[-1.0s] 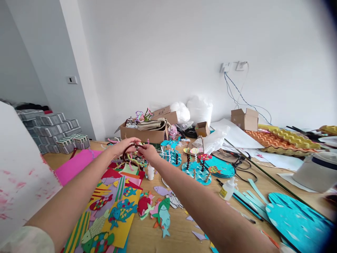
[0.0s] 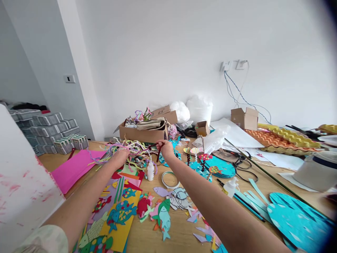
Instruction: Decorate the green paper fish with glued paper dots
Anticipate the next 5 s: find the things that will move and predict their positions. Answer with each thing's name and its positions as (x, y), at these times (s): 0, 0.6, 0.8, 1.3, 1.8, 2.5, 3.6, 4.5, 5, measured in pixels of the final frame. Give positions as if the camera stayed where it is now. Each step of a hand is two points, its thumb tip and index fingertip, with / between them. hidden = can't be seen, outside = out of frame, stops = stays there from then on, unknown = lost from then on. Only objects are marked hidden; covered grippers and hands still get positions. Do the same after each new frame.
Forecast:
dark brown pipe cleaner: (160, 148) (153, 149) (149, 149) (151, 143) (167, 140) outside outside outside hidden
right hand: (157, 140)/(156, 139) (154, 143)/(150, 142) (150, 145)/(145, 143) (152, 142)/(151, 144) (173, 140)/(174, 144) outside outside outside unknown

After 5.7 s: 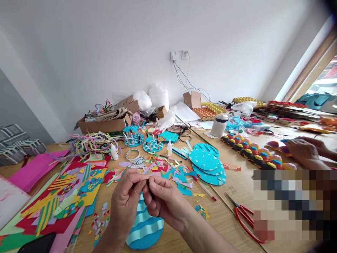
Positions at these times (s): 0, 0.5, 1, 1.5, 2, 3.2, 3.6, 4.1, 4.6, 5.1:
dark brown pipe cleaner: (147, 183) (149, 192) (147, 191) (143, 200) (148, 188) (150, 190) (140, 190) (143, 187) (145, 179) (147, 176)
left hand: (144, 182)/(148, 181) (141, 188)/(147, 188) (148, 189)/(146, 189) (145, 184)/(145, 188) (146, 188)/(143, 195) (147, 185)/(151, 182) (144, 181)/(145, 192) (144, 185)/(145, 195) (143, 185)/(146, 183) (147, 186)/(146, 193)
right hand: (149, 183)/(148, 192) (145, 189)/(148, 192) (147, 177)/(144, 180) (146, 189)/(148, 191) (151, 183)/(155, 186) (153, 171)/(149, 174) (147, 173)/(145, 174) (152, 166)/(151, 166) (151, 161)/(151, 162) (151, 156)/(149, 156)

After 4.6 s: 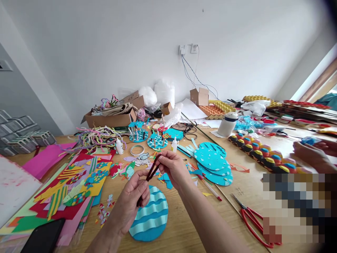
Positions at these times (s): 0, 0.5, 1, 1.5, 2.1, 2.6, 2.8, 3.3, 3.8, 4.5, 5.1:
dark brown pipe cleaner: (151, 174) (153, 171) (154, 172) (144, 166) (149, 157) (154, 165) (150, 167) (153, 172) (157, 183) (158, 183) (147, 175)
left hand: (149, 180)/(152, 179) (153, 181)/(152, 188) (154, 184)/(152, 194) (140, 177)/(140, 168) (142, 170)/(140, 176) (147, 181)/(142, 193) (142, 186)/(136, 197) (145, 194)/(144, 202) (146, 202)/(146, 210) (147, 203)/(146, 210) (132, 187)/(132, 169)
right hand: (157, 157)/(157, 158) (157, 152)/(155, 152) (157, 151)/(157, 152) (155, 145)/(154, 149) (160, 140)/(160, 144) (161, 144)/(160, 145) (162, 146)/(156, 151) (164, 154)/(159, 158) (170, 157)/(164, 165) (172, 157)/(165, 164) (163, 170)/(155, 172)

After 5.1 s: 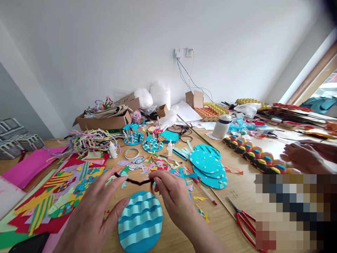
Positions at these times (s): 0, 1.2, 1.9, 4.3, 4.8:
dark brown pipe cleaner: (139, 183) (148, 202) (153, 193) (135, 207) (136, 212)
red-handled scissors: (244, 220) hidden (269, 218) (157, 207) (159, 205)
left hand: (122, 197)/(123, 176) (157, 192)/(155, 194) (152, 186)/(154, 188) (142, 189)/(142, 200) (143, 202)/(140, 208)
right hand: (156, 177)/(148, 178) (227, 208)/(225, 207) (254, 221)/(257, 222) (154, 198)/(139, 219) (163, 199)/(149, 217)

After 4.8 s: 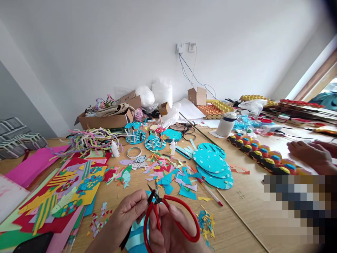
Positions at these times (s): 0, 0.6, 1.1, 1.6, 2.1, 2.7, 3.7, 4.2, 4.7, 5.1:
dark brown pipe cleaner: (140, 214) (150, 206) (146, 221) (188, 236) (187, 223) (179, 231) (170, 229) (167, 225) (168, 234) (161, 232)
red-handled scissors: (164, 209) (200, 208) (223, 208) (262, 210) stops
wooden skewer: (241, 220) (241, 220) (241, 220) (241, 220) (241, 220) (241, 220) (241, 217) (256, 219) (189, 226) (196, 234)
clump of blue and yellow paper scraps: (206, 223) (206, 223) (206, 223) (206, 223) (206, 223) (211, 232) (223, 219) stops
left hand: (147, 204)/(144, 210) (150, 209)/(145, 223) (155, 208)/(151, 218) (195, 223)/(195, 223) (190, 213)/(191, 215) (184, 214)/(184, 219) (178, 214)/(174, 216) (175, 207)/(170, 205) (178, 218)/(175, 224) (171, 213)/(167, 216)

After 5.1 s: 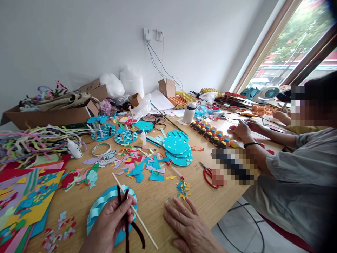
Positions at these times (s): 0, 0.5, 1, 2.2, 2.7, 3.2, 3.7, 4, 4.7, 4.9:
dark brown pipe cleaner: (126, 219) (123, 217) (113, 216) hidden hidden hidden (104, 221) (105, 219) (106, 221) (106, 222)
wooden skewer: (135, 212) (130, 210) (119, 206) hidden hidden hidden (109, 214) (110, 212) stops
clump of blue and yellow paper scraps: (183, 188) (181, 189) (179, 191) (124, 149) (122, 148) (124, 150) stops
left hand: (135, 199)/(134, 203) (132, 200)/(132, 203) (122, 201)/(122, 202) unknown
right hand: (175, 242)/(163, 216) (181, 202)/(179, 182) (183, 196)/(178, 194) (128, 148)/(127, 149) (122, 150)/(124, 148) (145, 153)/(142, 155) (178, 202)/(175, 187) (175, 200)/(170, 192) (175, 190)/(172, 193) (175, 199)/(170, 202)

